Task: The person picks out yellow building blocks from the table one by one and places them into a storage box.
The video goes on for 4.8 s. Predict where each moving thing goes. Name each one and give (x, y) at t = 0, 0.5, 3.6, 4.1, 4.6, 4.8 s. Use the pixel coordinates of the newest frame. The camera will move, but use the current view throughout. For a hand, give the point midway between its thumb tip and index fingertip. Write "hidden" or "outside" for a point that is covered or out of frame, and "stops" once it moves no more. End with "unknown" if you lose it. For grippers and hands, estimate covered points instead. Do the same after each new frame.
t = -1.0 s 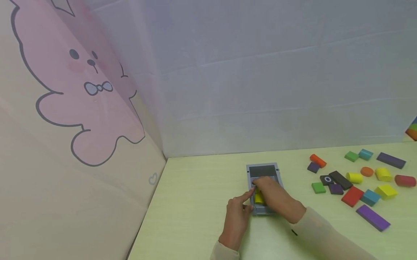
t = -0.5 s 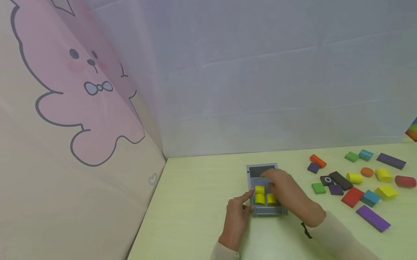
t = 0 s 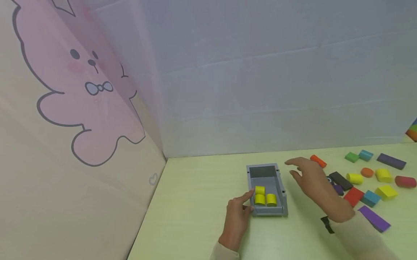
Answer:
yellow cylinder block: (354, 178) (354, 178) hidden hidden hidden (343, 166)
right hand: (288, 169) (313, 166) unknown

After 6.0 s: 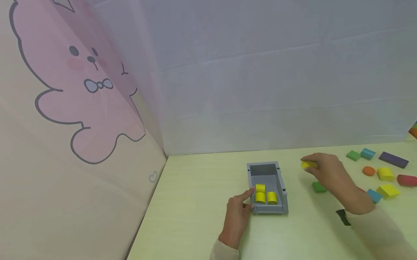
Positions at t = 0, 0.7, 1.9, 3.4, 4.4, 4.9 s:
yellow cylinder block: (308, 165) (291, 169) (270, 176) (265, 187) hidden hidden
right hand: (303, 167) (286, 171) (265, 178) (264, 187) stops

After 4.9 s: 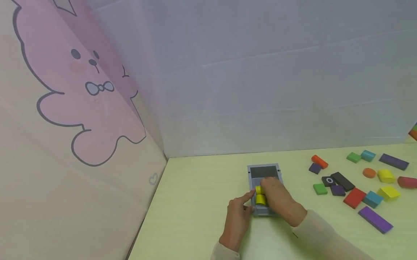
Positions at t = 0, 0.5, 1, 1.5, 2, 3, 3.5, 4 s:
right hand: (264, 192) (263, 192) (262, 191) (262, 192) (262, 192) (277, 175) (294, 174) (309, 173)

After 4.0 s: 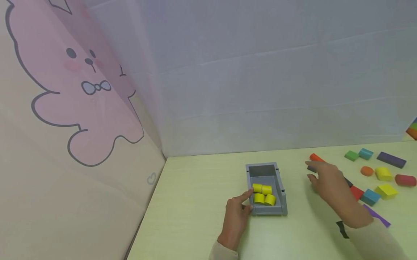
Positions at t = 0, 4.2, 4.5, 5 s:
yellow rectangular block: (387, 191) (370, 176) (358, 174) (336, 172)
right hand: (307, 171) (373, 175) (360, 173) (334, 172)

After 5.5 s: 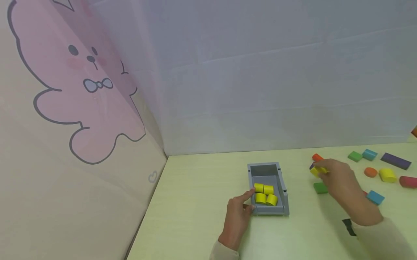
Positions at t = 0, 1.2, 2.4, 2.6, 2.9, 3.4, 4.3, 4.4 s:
yellow rectangular block: (318, 170) (287, 168) (263, 175) (262, 175) (260, 175) (257, 176) hidden hidden
right hand: (317, 172) (284, 169) (261, 176) (260, 175) (259, 176) (255, 176) (254, 182) (254, 182)

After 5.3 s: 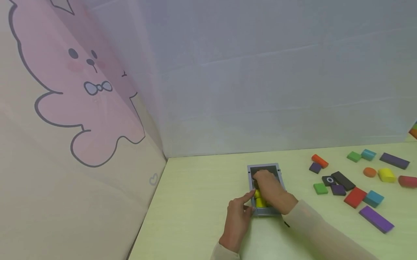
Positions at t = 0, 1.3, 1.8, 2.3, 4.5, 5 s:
right hand: (255, 185) (286, 167) (302, 166) (325, 168) unknown

